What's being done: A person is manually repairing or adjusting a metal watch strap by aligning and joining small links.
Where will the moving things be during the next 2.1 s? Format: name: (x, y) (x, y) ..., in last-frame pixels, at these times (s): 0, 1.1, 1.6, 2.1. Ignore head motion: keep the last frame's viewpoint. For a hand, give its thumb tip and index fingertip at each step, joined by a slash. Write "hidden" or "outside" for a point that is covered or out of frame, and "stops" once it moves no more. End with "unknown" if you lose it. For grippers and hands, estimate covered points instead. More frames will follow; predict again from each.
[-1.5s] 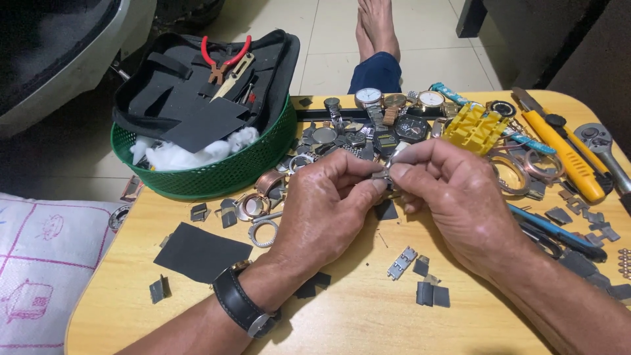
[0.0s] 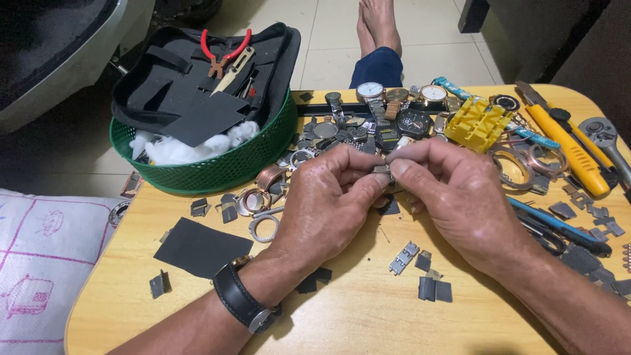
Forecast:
right hand: (400, 174)/(389, 167) (410, 155)/(396, 165) (408, 161)/(389, 170) (409, 164)/(392, 167)

